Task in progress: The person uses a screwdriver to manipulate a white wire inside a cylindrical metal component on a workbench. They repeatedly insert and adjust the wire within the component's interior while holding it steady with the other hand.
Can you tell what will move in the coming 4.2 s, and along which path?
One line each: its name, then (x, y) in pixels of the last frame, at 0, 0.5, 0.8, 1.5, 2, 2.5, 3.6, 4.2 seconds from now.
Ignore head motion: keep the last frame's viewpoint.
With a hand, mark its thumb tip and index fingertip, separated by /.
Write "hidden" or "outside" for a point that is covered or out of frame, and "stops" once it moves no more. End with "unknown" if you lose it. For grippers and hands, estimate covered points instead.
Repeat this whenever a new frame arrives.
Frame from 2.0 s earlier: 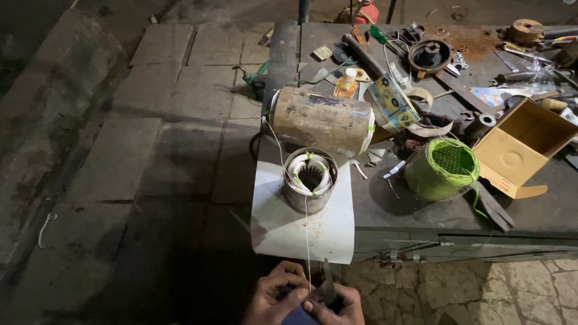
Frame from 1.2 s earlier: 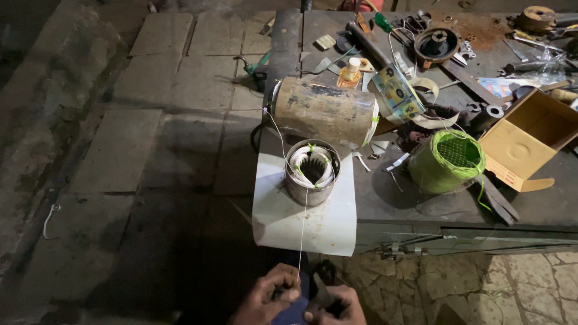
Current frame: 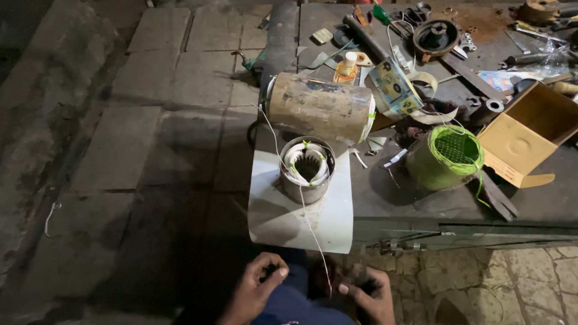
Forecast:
knife with dark handle: (359, 278) (367, 278) (370, 270) (371, 200) (359, 162) (368, 161) (331, 175) (302, 205)
long white lead wire: (315, 237) (315, 237) (307, 234) (322, 234) (313, 180) stops
short white lead wire: hidden hidden hidden hidden hidden hidden (292, 178) (280, 180)
left hand: (285, 270)/(284, 272) (307, 263)/(302, 235) (312, 248)/(318, 245) (297, 236)/(318, 235) (303, 249)/(312, 255) (261, 227)/(265, 219) (272, 183)/(270, 181) (267, 194)/(268, 189)
right hand: (345, 289)/(347, 289) (351, 291)/(355, 289) (352, 288)/(355, 287) (359, 207)/(352, 207) (346, 172)/(350, 179) (366, 170)/(360, 173) (333, 179)/(326, 184) (298, 220)/(300, 207)

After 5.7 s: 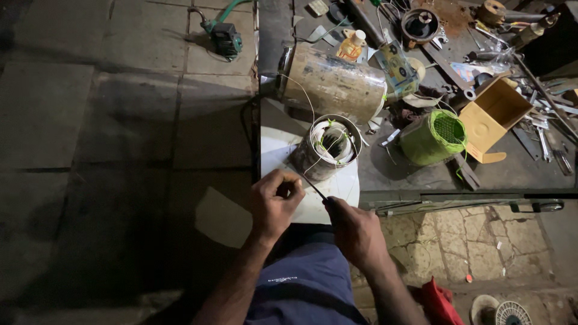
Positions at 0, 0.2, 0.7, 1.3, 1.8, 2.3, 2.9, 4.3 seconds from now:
knife with dark handle: (323, 197) (326, 190) (324, 196) (336, 197) (337, 195) (342, 194) (325, 194) (331, 191)
short white lead wire: (316, 162) (318, 159) (318, 161) (326, 164) (327, 163) (330, 162) (320, 162) (321, 163)
left hand: (301, 181)/(296, 181) (300, 183)/(294, 182) (302, 183)/(296, 182) (309, 193)/(309, 189) (309, 195)/(306, 191) (312, 192)/(307, 188) (298, 188)/(296, 187) (302, 189)/(299, 189)
right hand: (331, 209)/(327, 198) (332, 206)/(329, 196) (331, 208)/(330, 201) (343, 207)/(340, 197) (343, 207)/(341, 199) (350, 210)/(348, 202) (327, 212)/(331, 197) (338, 204)/(333, 189)

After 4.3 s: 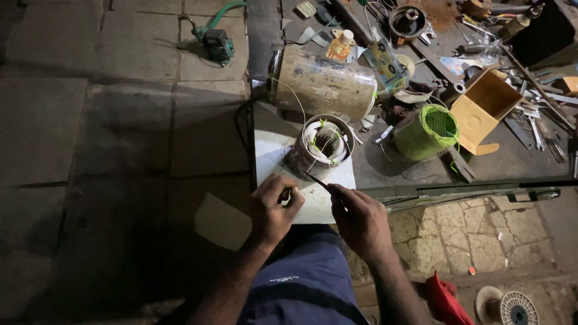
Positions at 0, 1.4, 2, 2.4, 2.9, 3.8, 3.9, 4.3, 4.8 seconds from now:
knife with dark handle: (326, 187) (327, 185) (327, 185) (325, 187) (328, 183) (317, 173) stops
left hand: (297, 187)/(294, 187) (301, 198)/(298, 192) (297, 194)/(297, 191) (297, 194)/(296, 192) (296, 197)/(295, 192) (304, 197)/(303, 189) stops
right hand: (333, 200)/(329, 185) (335, 199)/(327, 180) (336, 199)/(332, 184) (333, 200)/(328, 186) (335, 198)/(336, 184) (323, 181)/(316, 167) (322, 180)/(315, 166) (322, 184)/(311, 164) (320, 184)/(313, 165)

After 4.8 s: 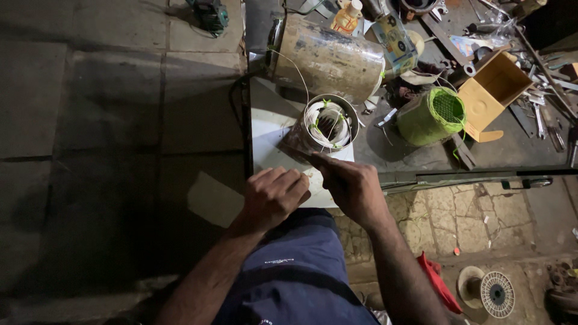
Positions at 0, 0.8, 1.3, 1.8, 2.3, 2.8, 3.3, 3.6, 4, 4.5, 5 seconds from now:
knife with dark handle: (316, 161) (337, 153) (321, 157) (312, 161) (310, 163) (315, 169) (332, 161) (313, 162) (309, 165) (314, 167) (336, 172)
left hand: (308, 186)/(302, 180) (309, 185)/(303, 180) (312, 188)/(306, 180) (314, 188)/(309, 183) (313, 186)/(310, 183) (315, 187)/(308, 186) (311, 188)/(307, 186) (312, 189)/(308, 188) (311, 193)/(310, 188) (313, 189)/(308, 187) (308, 189)/(306, 186)
right hand: (323, 172)/(316, 151) (340, 166)/(337, 152) (328, 181)/(318, 145) (322, 180)/(307, 151) (325, 177)/(303, 153) (320, 181)/(313, 163) (334, 179)/(325, 143) (324, 181)/(310, 149) (326, 173)/(304, 150) (321, 186)/(308, 154) (345, 185)/(343, 160)

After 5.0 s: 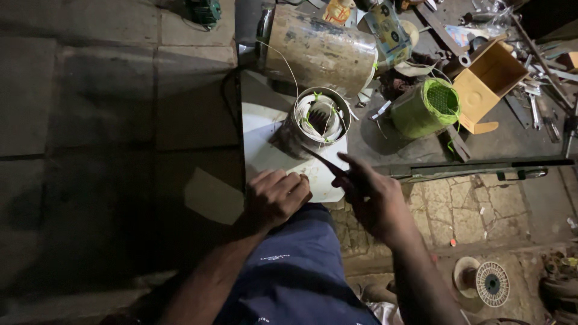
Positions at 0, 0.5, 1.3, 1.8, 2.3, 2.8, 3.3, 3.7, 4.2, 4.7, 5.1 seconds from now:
knife with dark handle: (333, 168) (316, 162) (320, 158) (307, 161) (316, 157) (318, 170) (349, 177) (367, 179) (323, 176) (316, 170) (306, 175)
left hand: (305, 185)/(302, 183) (303, 191)/(307, 186) (303, 190)/(309, 185) (302, 188)/(303, 187) (300, 189)/(301, 187) (301, 187)/(301, 185) (298, 180)/(292, 164) (304, 177)/(304, 172) (299, 177)/(304, 180) stops
right hand: (343, 181)/(340, 155) (336, 180)/(309, 152) (346, 180)/(314, 152) (334, 178)/(308, 155) (342, 175)/(316, 151) (323, 190)/(309, 170) (363, 197)/(364, 177) (381, 197)/(383, 177) (331, 190)/(334, 176) (328, 184)/(324, 172) (322, 183)/(317, 173)

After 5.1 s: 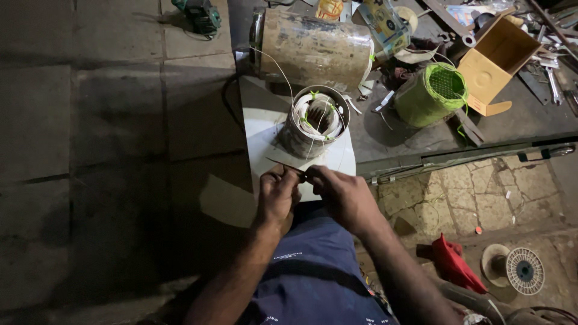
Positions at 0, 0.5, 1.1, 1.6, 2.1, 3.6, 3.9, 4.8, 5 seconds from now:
knife with dark handle: (301, 172) (302, 176) (313, 166) (311, 178) (318, 170) (315, 163) (318, 162) (321, 164) (314, 160)
right hand: (317, 180)/(311, 169) (314, 182)/(309, 169) (314, 177)/(315, 166) (303, 175)/(308, 164) (324, 172)/(324, 165) (319, 172)/(324, 156) stops

